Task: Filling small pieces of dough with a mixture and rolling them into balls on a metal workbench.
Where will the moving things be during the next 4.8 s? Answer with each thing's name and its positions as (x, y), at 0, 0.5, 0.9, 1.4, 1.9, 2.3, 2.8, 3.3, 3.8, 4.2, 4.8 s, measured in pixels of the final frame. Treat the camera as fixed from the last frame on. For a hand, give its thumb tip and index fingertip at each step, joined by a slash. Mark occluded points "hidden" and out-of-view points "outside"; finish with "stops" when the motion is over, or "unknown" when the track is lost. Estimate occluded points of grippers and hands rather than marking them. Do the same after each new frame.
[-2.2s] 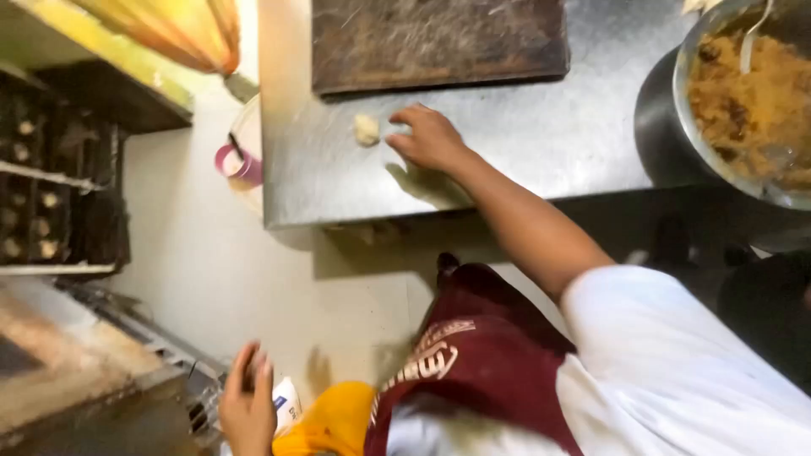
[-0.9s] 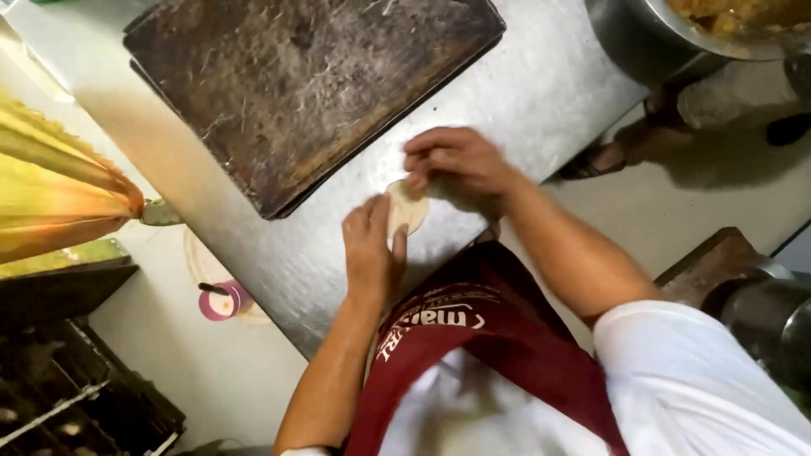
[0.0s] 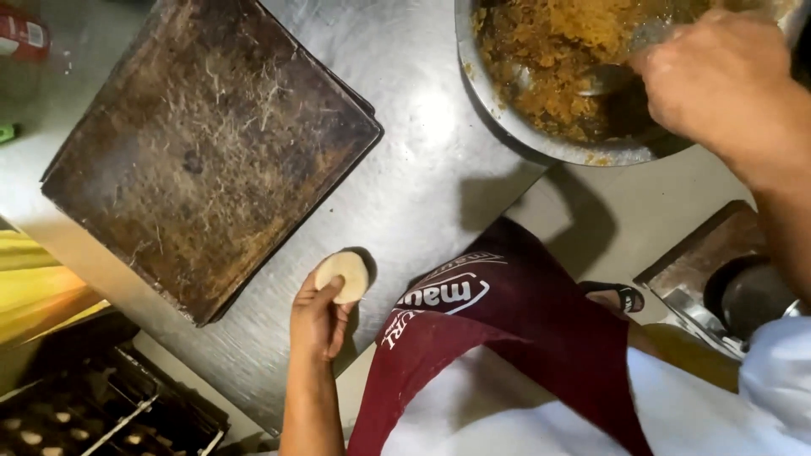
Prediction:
round dough piece: (342, 275) (333, 273) (402, 209) (453, 152) (474, 131) (454, 146) (489, 131) (528, 95) (448, 194) (371, 240) (425, 211)
metal spoon: (630, 76) (585, 104) (592, 97) (600, 104) (599, 111) (599, 117) (613, 109) (624, 103) (633, 102) stops
left hand: (337, 276)/(335, 256) (327, 282)/(331, 260) (383, 216)/(395, 200) (447, 146)/(455, 143) (472, 127)/(473, 125) (452, 143)/(454, 137) (481, 136)/(488, 121) (505, 118)/(522, 91) (468, 223)/(455, 175) (371, 250)/(354, 211) (420, 209)/(413, 202)
right hand: (679, 86)/(662, 89) (633, 124)/(612, 133) (619, 107)/(597, 100) (637, 106)/(618, 100) (643, 76)/(639, 91) (643, 122)/(621, 110) (660, 118)/(638, 108) (688, 126)/(658, 107) (478, 169)/(469, 155) (391, 239)/(378, 228) (423, 207)/(420, 204)

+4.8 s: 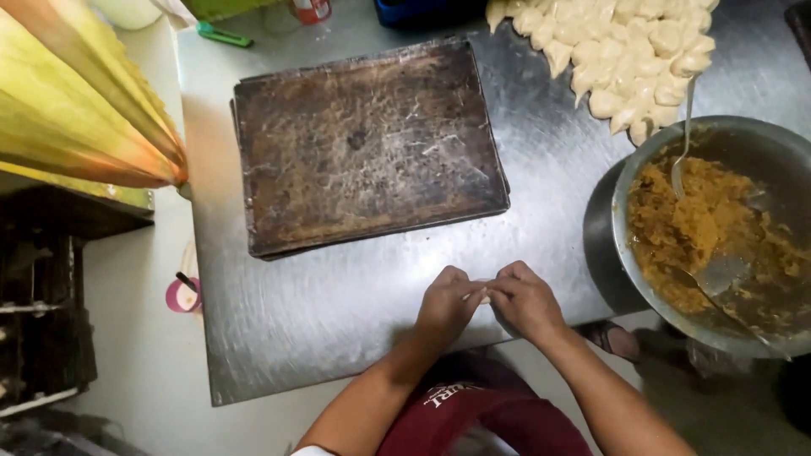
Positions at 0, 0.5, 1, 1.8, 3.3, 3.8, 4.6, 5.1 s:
round dough piece: (484, 295) (483, 267) (481, 288) (491, 307) (250, 120) stops
left hand: (482, 291)/(480, 282) (481, 283)/(477, 244) (482, 295)/(474, 298) (367, 289)/(368, 283) (479, 179)/(477, 160) (592, 88)/(567, 77) (603, 82)/(576, 98) (609, 120)/(585, 108)
right hand: (489, 290)/(486, 287) (489, 271)/(484, 234) (487, 289)/(484, 288) (477, 311)/(488, 298) (689, 97)/(694, 96) (673, 101)/(661, 89) (753, 121)/(757, 125) (684, 99)/(687, 92)

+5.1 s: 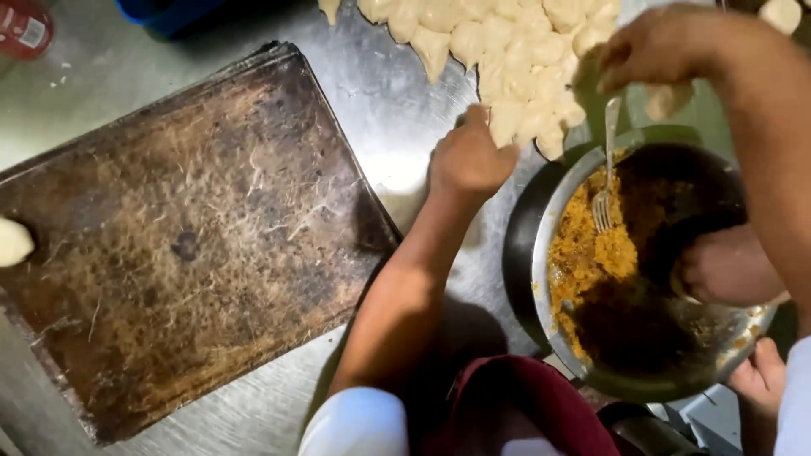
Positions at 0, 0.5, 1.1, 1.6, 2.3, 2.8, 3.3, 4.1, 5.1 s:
metal spoon: hidden hidden hidden hidden hidden hidden (624, 298) (626, 287) (641, 311)
cluster of dough pieces: (530, 114) (567, 98) (365, 365) (365, 378) (358, 379) stops
round dough piece: hidden hidden (417, 356) (455, 339) (472, 350) (483, 357) (469, 385) (460, 362) (562, 397)
small dough lump: hidden (522, 132) (290, 396) (222, 434) stops
left hand: (516, 144)/(483, 115) (536, 91)/(532, 64) (308, 410)/(285, 398) (334, 444)/(316, 435) (477, 407)/(475, 373) (470, 351)/(464, 308) (465, 389)/(466, 358) (458, 377)/(452, 352) (557, 421)/(557, 363)
right hand: (599, 90)/(601, 70) (589, 63)/(577, 64) (429, 369)/(419, 348) (446, 346)/(448, 315) (452, 352)/(439, 340) (638, 315)/(653, 310) (695, 343)/(692, 358) (694, 342)/(679, 323) (620, 396)/(592, 365)

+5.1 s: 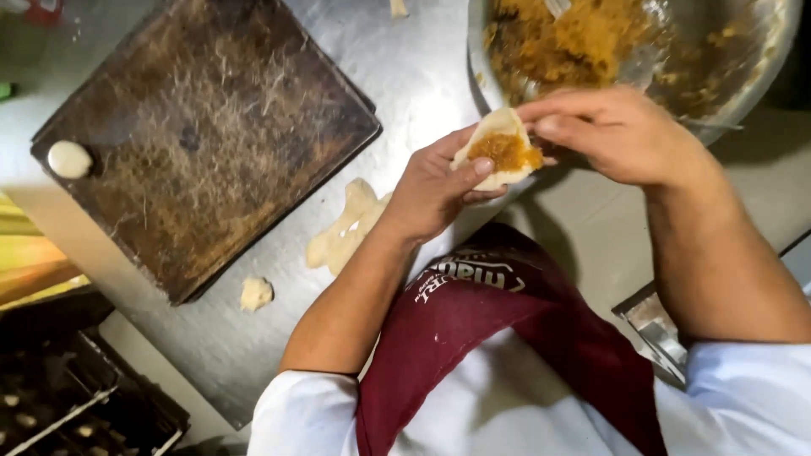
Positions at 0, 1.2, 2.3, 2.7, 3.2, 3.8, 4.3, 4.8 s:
round dough piece: (498, 149) (432, 191) (461, 181) (449, 182) (454, 174) (458, 176) (485, 197) (22, 167)
left hand: (490, 166)/(496, 126) (418, 183)/(440, 161) (467, 185)/(464, 179) (448, 178)/(450, 151) (451, 178)/(442, 131) (468, 187)/(454, 187) (332, 248)/(320, 229) (179, 335)/(168, 323)
right hand: (548, 122)/(524, 109) (451, 195)/(460, 175) (479, 175)/(475, 179) (451, 174)/(447, 147) (459, 179)/(460, 165) (461, 177)/(460, 179) (491, 195)/(480, 178) (102, 151)/(68, 135)

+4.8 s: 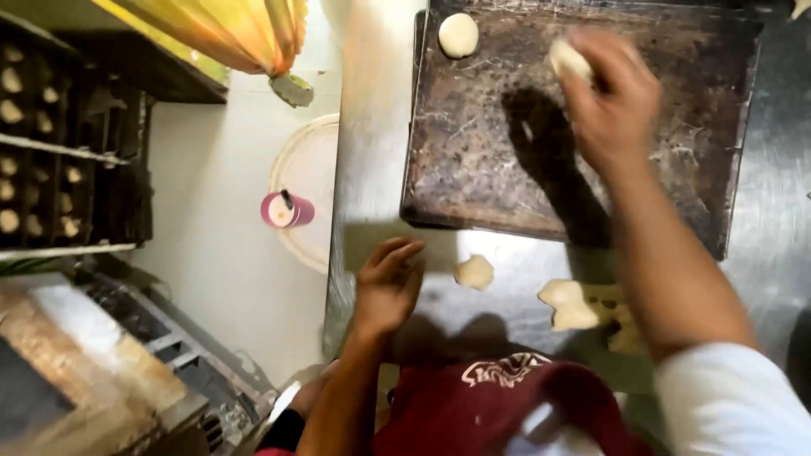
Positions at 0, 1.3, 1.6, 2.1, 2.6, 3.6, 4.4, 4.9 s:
cluster of dough pieces: (589, 310) (622, 301) (602, 301) stops
round dough piece: (569, 60) hidden hidden hidden hidden (526, 43) stops
round dough piece: hidden (728, 390) (758, 383) outside (802, 427) (743, 386) outside outside
left hand: (422, 266)/(423, 248) (613, 326)/(636, 314) (685, 380)/(714, 342) (568, 292)/(584, 261) (696, 392)/(714, 386) (732, 392)/(733, 381) outside outside
right hand: (558, 84)/(565, 51) (755, 394)/(767, 401) (781, 394)/(796, 391) outside (784, 348)/(755, 332) outside outside outside

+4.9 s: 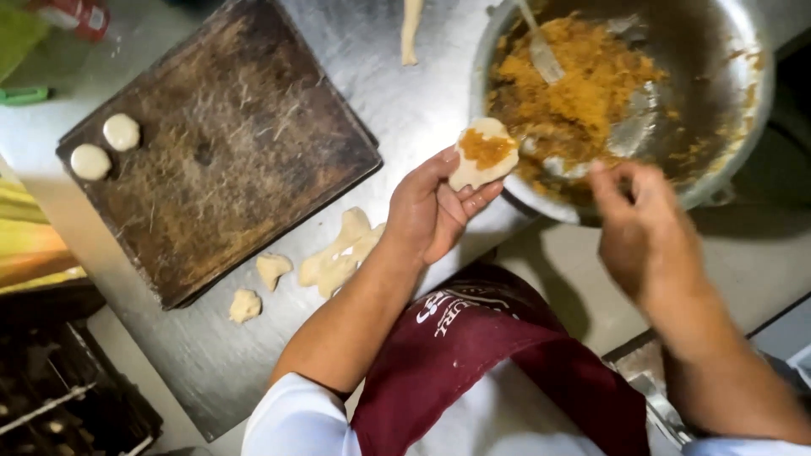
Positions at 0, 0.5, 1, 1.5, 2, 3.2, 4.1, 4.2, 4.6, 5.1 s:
metal spoon: (585, 171) (535, 159) hidden hidden hidden hidden hidden hidden hidden hidden
cluster of dough pieces: (342, 255) (342, 255) (342, 255) (342, 255) (342, 255) (342, 255) (320, 252) (351, 238) (341, 238) (329, 255)
round dough piece: (483, 153) (385, 197) (405, 211) (395, 227) (434, 230) (352, 210) hidden hidden hidden hidden
small dough piece: hidden hidden hidden hidden hidden hidden (316, 258) (328, 260) (433, 308) (385, 262)
left hand: (465, 165)/(477, 145) (390, 219)/(390, 183) (389, 231)/(406, 191) (396, 254)/(385, 199) (415, 222)/(416, 231) (197, 314)/(182, 297) (294, 278)/(296, 285) (318, 257)/(323, 267) (356, 241)/(355, 230) (418, 271)/(430, 251)
right hand: (604, 179)/(598, 172) (531, 162)/(511, 142) (428, 193)/(426, 173) (416, 234)/(415, 216) (444, 237)/(437, 218) (357, 212)/(344, 178) (375, 219)/(374, 210) (372, 246)/(371, 235) (481, 266)/(475, 271) (443, 233)/(428, 228)

